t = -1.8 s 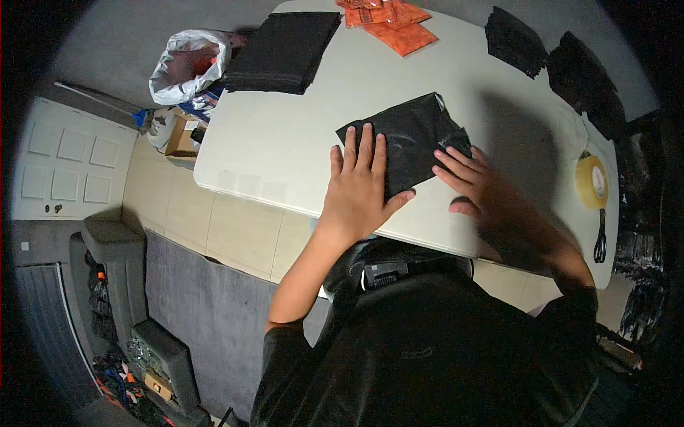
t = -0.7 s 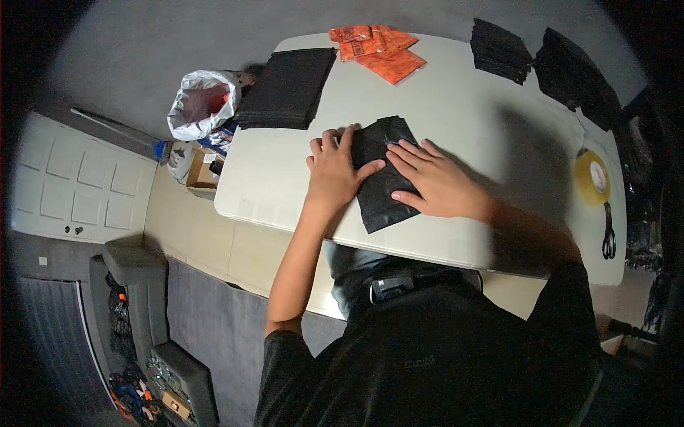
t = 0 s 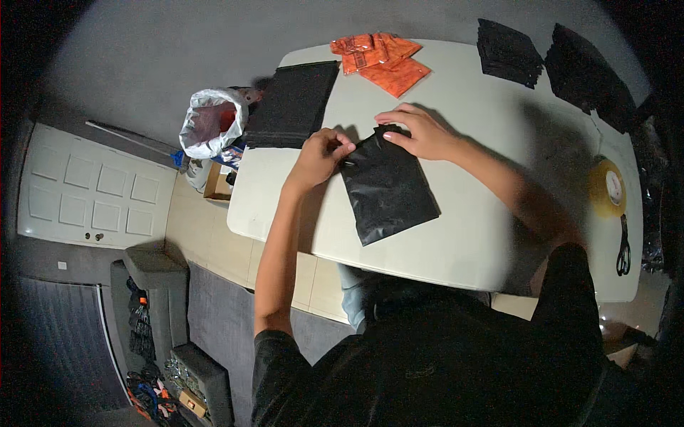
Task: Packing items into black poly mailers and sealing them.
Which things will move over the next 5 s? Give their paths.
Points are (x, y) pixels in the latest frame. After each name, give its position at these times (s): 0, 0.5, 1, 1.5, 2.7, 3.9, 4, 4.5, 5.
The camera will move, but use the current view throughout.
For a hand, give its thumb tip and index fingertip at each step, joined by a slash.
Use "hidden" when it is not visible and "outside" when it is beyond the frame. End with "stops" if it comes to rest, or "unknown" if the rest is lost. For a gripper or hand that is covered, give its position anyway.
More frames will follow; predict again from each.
small filled black poly mailer: (388, 187) (388, 186) (388, 182) (380, 172) (389, 185) (392, 213) (389, 213) (389, 216) (393, 217)
left hand: (353, 151)/(346, 145) (366, 169)/(352, 131) (363, 171)/(360, 153) (349, 151)/(346, 163) (360, 169)/(354, 159) (382, 218)/(383, 200) (381, 214)/(380, 199) (379, 209)/(385, 186) (384, 204)/(400, 189)
right hand: (383, 139)/(376, 118) (387, 148)/(378, 128) (384, 146)/(386, 137) (383, 146)/(403, 149) (407, 152)/(394, 140) (415, 209)/(405, 196) (416, 211)/(410, 199) (426, 218)/(421, 210) (427, 222)/(421, 212)

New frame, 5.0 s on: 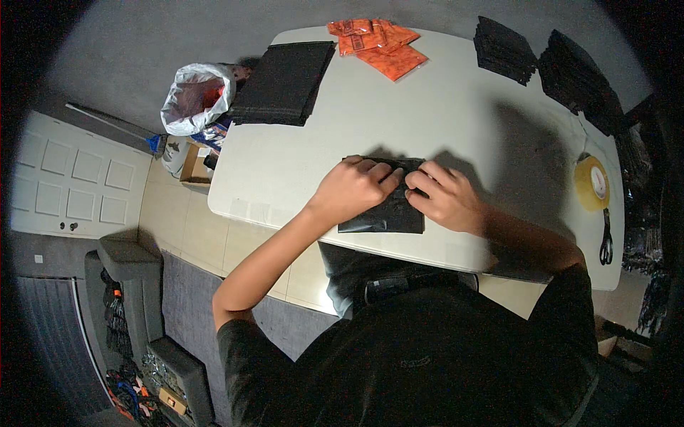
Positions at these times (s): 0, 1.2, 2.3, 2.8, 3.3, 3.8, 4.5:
left hand: (377, 186)/(394, 171) (391, 226)/(389, 204) (391, 220)/(362, 182) (390, 217)/(360, 185) (214, 249)/(232, 247) (250, 227)/(257, 230) (385, 222)/(387, 197)
right hand: (421, 205)/(415, 195) (401, 213)/(404, 200) (382, 192)/(358, 169) (415, 225)/(386, 187) (438, 232)/(418, 204) (446, 239)/(429, 209) (440, 241)/(421, 212)

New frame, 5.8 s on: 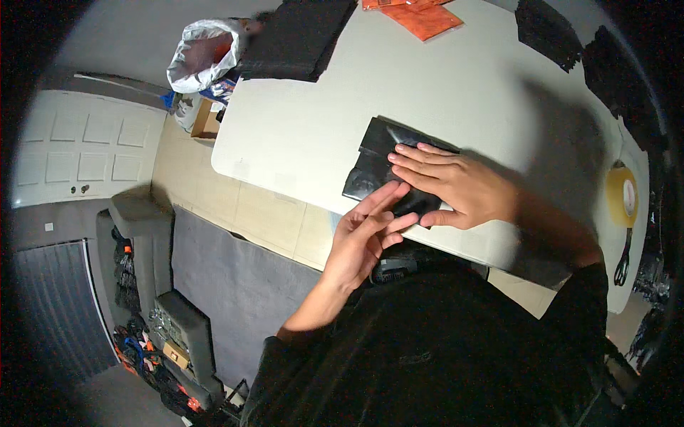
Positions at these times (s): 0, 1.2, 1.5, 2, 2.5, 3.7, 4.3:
small filled black poly mailer: (395, 171) (387, 128) (382, 128) (376, 129) (403, 138) (550, 18) (541, 21)
left hand: (386, 214)/(392, 184) (366, 269)/(380, 261) (394, 283)/(418, 280) (372, 185)/(370, 165) (382, 196)/(364, 163) (382, 203)/(362, 166) (384, 202)/(363, 169)
right hand: (419, 228)/(399, 167) (429, 98)/(430, 86) (374, 158)/(347, 121) (377, 171)/(341, 131) (388, 120)/(393, 96) (559, 15)/(581, 28) outside/(545, 11)

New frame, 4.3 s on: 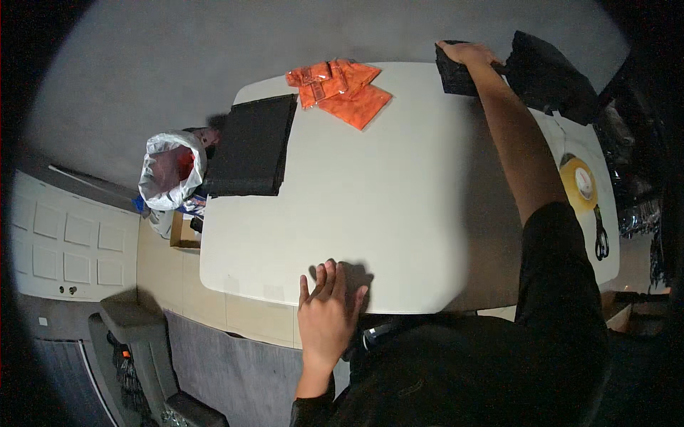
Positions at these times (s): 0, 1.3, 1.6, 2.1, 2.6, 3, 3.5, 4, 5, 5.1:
orange item in clear packet: (323, 89) (325, 80) (335, 178) stops
left hand: (362, 289)/(336, 265) (372, 283)/(343, 261) (374, 285)/(344, 260) (338, 262)/(328, 254) (283, 174)/(257, 166) (279, 173)/(257, 166) (275, 166)/(264, 161) (265, 164)/(261, 160) (243, 133)/(241, 127) (249, 133)/(246, 129)
right hand: (438, 44)/(463, 42) (335, 75)/(344, 74) (353, 153)/(352, 142) (328, 193)/(309, 159) (321, 202)/(308, 162) stops

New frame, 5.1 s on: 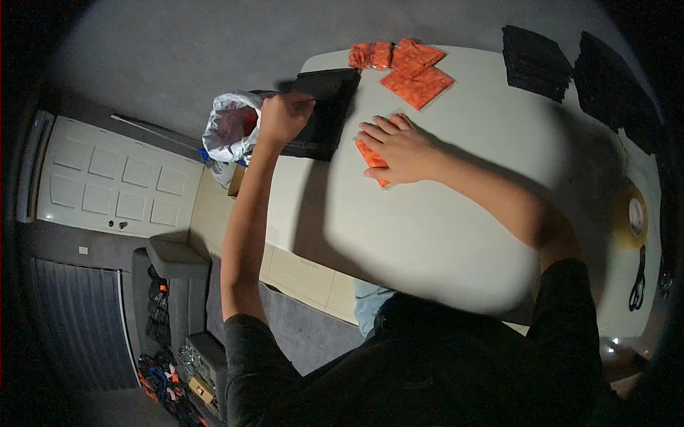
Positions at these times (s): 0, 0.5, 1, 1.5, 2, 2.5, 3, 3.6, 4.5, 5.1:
orange item in clear packet: (385, 152) (375, 153) (380, 152) (384, 151) (389, 150) (389, 150) (389, 150) (388, 150) (403, 131) (412, 120)
flat empty black poly mailer: (318, 101) (300, 114) (311, 112) (314, 111) (322, 110) (319, 110) (319, 111) (315, 111) (306, 108) (380, 187)
left hand: (310, 100)/(307, 96) (258, 134)/(244, 132) (265, 123)/(258, 128) (274, 127)/(266, 127) (279, 127)/(272, 126) (267, 136)/(262, 138) (270, 140)/(266, 141) (260, 136)/(261, 139) (261, 103)/(247, 94) (287, 197)/(270, 172)

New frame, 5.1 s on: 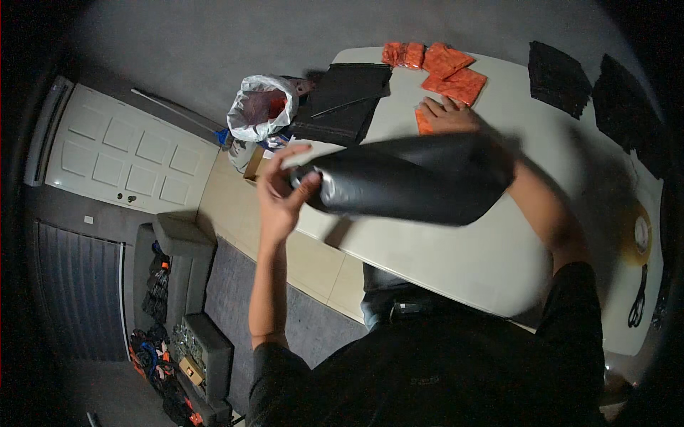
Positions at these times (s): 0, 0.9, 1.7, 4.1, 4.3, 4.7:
orange item in clear packet: (440, 121) (464, 136) stops
flat empty black poly mailer: (406, 179) (380, 210) (402, 203) (435, 192) (431, 187) (429, 188)
left hand: (319, 174)/(305, 147) (295, 168)/(285, 138) (343, 187)/(331, 167) (385, 132)/(389, 141) (377, 128)/(384, 139) (373, 127)/(387, 140)
right hand: (424, 140)/(425, 102) (414, 139)/(422, 140) (434, 149)/(446, 146) unknown

